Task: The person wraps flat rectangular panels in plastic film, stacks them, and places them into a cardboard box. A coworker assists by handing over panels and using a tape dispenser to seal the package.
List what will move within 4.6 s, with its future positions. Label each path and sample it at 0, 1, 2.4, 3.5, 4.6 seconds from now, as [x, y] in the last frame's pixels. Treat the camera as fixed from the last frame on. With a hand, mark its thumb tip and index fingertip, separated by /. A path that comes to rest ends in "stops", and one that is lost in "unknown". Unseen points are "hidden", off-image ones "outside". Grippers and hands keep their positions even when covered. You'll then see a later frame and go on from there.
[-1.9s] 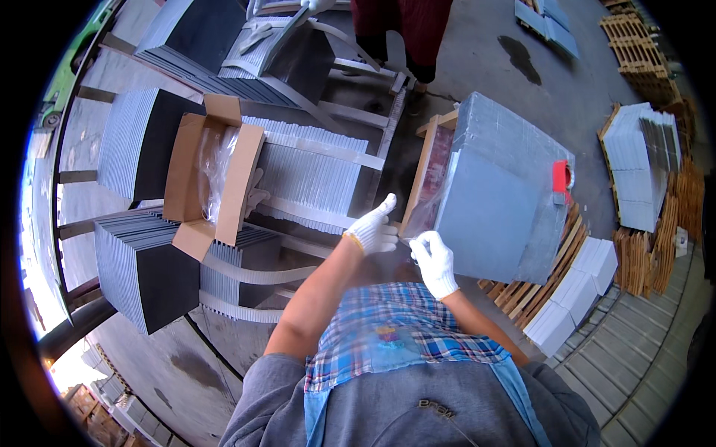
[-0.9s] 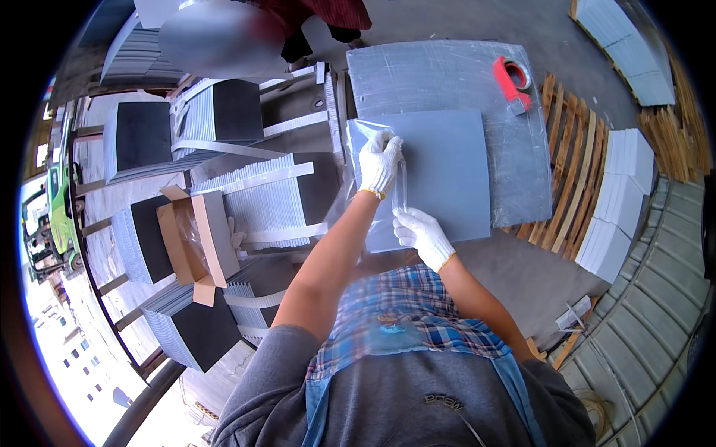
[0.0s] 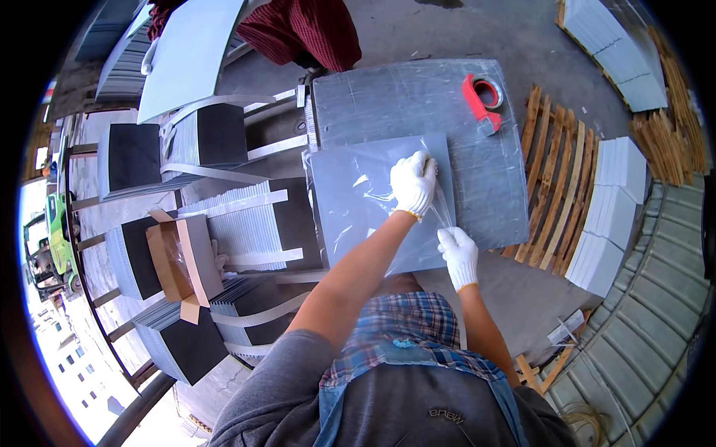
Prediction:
clear plastic film sheet: [378, 207] [390, 220] [384, 252] hidden hidden
left hand: [432, 162]/[429, 160] [442, 203]/[447, 178] [341, 238]/[333, 236] [334, 233]/[349, 234] [201, 272]/[200, 271]
right hand: [440, 232]/[438, 237] [424, 204]/[433, 182] [459, 218]/[460, 196] [462, 261]/[470, 224] [370, 269]/[359, 243]

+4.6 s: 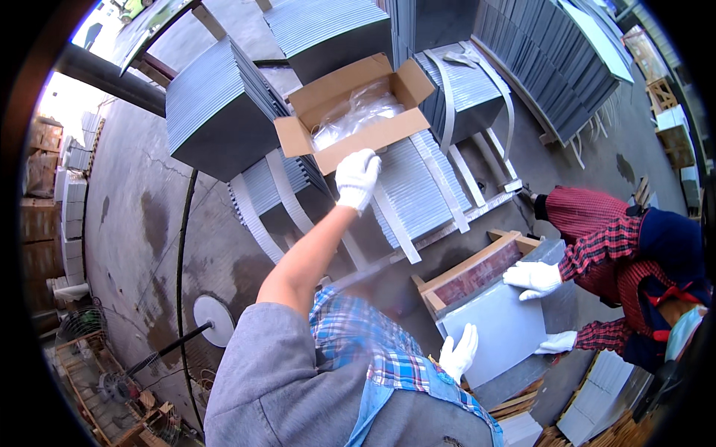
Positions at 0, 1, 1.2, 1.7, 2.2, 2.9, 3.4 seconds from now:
clear plastic film sheet: hidden [366, 111] [398, 125] [481, 220] [482, 286] [495, 319] [502, 325]
left hand: [378, 162]/[373, 157] [388, 110]/[385, 110] [414, 168]/[407, 165] [446, 270]/[452, 267] [451, 317]/[456, 313] [470, 368]/[478, 362] [473, 370]/[482, 364]
right hand: [451, 341]/[470, 326] [451, 316]/[460, 305] [451, 265]/[448, 260] [488, 235]/[489, 242] [529, 283]/[537, 279] [529, 323]/[540, 318] [539, 332]/[556, 327]

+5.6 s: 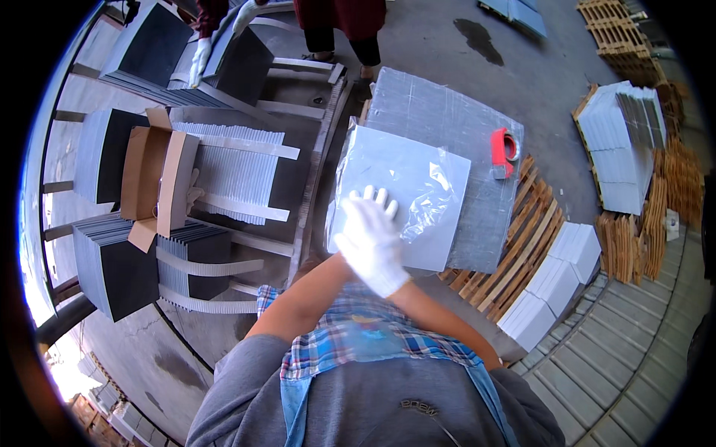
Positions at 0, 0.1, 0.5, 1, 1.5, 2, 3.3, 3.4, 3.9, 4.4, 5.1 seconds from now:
left hand: [398, 216]/[393, 192] [398, 229]/[394, 199] [403, 233]/[395, 199] [401, 237]/[395, 202] [403, 236]/[396, 201] [402, 236]/[396, 201] [371, 202]/[352, 176] [368, 206]/[348, 178] [359, 213]/[341, 185] [339, 215]/[331, 202] [314, 215]/[331, 218]
right hand: [342, 235]/[350, 199] [307, 234]/[312, 199] [394, 185]/[408, 165] [426, 187]/[441, 169] [429, 184]/[443, 167] [429, 183]/[443, 166] [427, 184]/[443, 166] [426, 184]/[443, 166] [437, 181]/[452, 165] [451, 195]/[462, 178] [465, 243]/[476, 232]

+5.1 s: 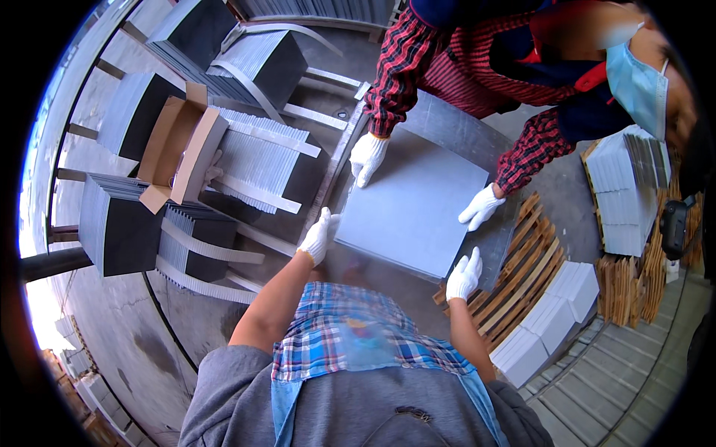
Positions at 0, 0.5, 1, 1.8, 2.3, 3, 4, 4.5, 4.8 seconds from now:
stack of grey square panels: [409, 206] [409, 206] [403, 213] [415, 216] [467, 227] [518, 258] [500, 237] [516, 248] [507, 245]
left hand: [325, 209]/[340, 217] [341, 204]/[346, 214] [355, 209]/[353, 213] [375, 210]/[371, 221] [442, 248]/[428, 244] [490, 267]/[527, 270] [485, 267]/[524, 265] stops
right hand: [465, 257]/[477, 249] [446, 266]/[459, 258] [427, 264]/[449, 259] [357, 271]/[383, 248] [398, 271]/[451, 269] [497, 319]/[504, 300] [482, 284]/[479, 273] [472, 286]/[515, 314] [472, 276]/[509, 302]

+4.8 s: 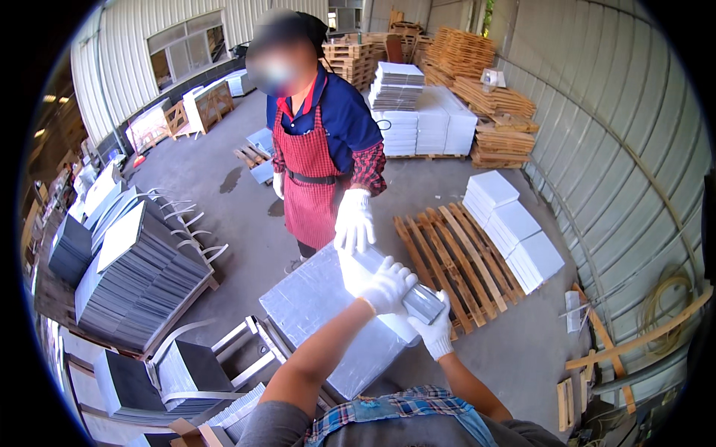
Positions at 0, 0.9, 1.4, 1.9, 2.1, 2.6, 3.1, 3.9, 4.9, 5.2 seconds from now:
right hand: [410, 320]/[446, 293] [423, 310]/[445, 286] [423, 310]/[443, 287] [423, 312]/[446, 287] [421, 311]/[444, 284] [424, 309]/[447, 285] [421, 310]/[445, 288] [415, 316]/[440, 291] stops

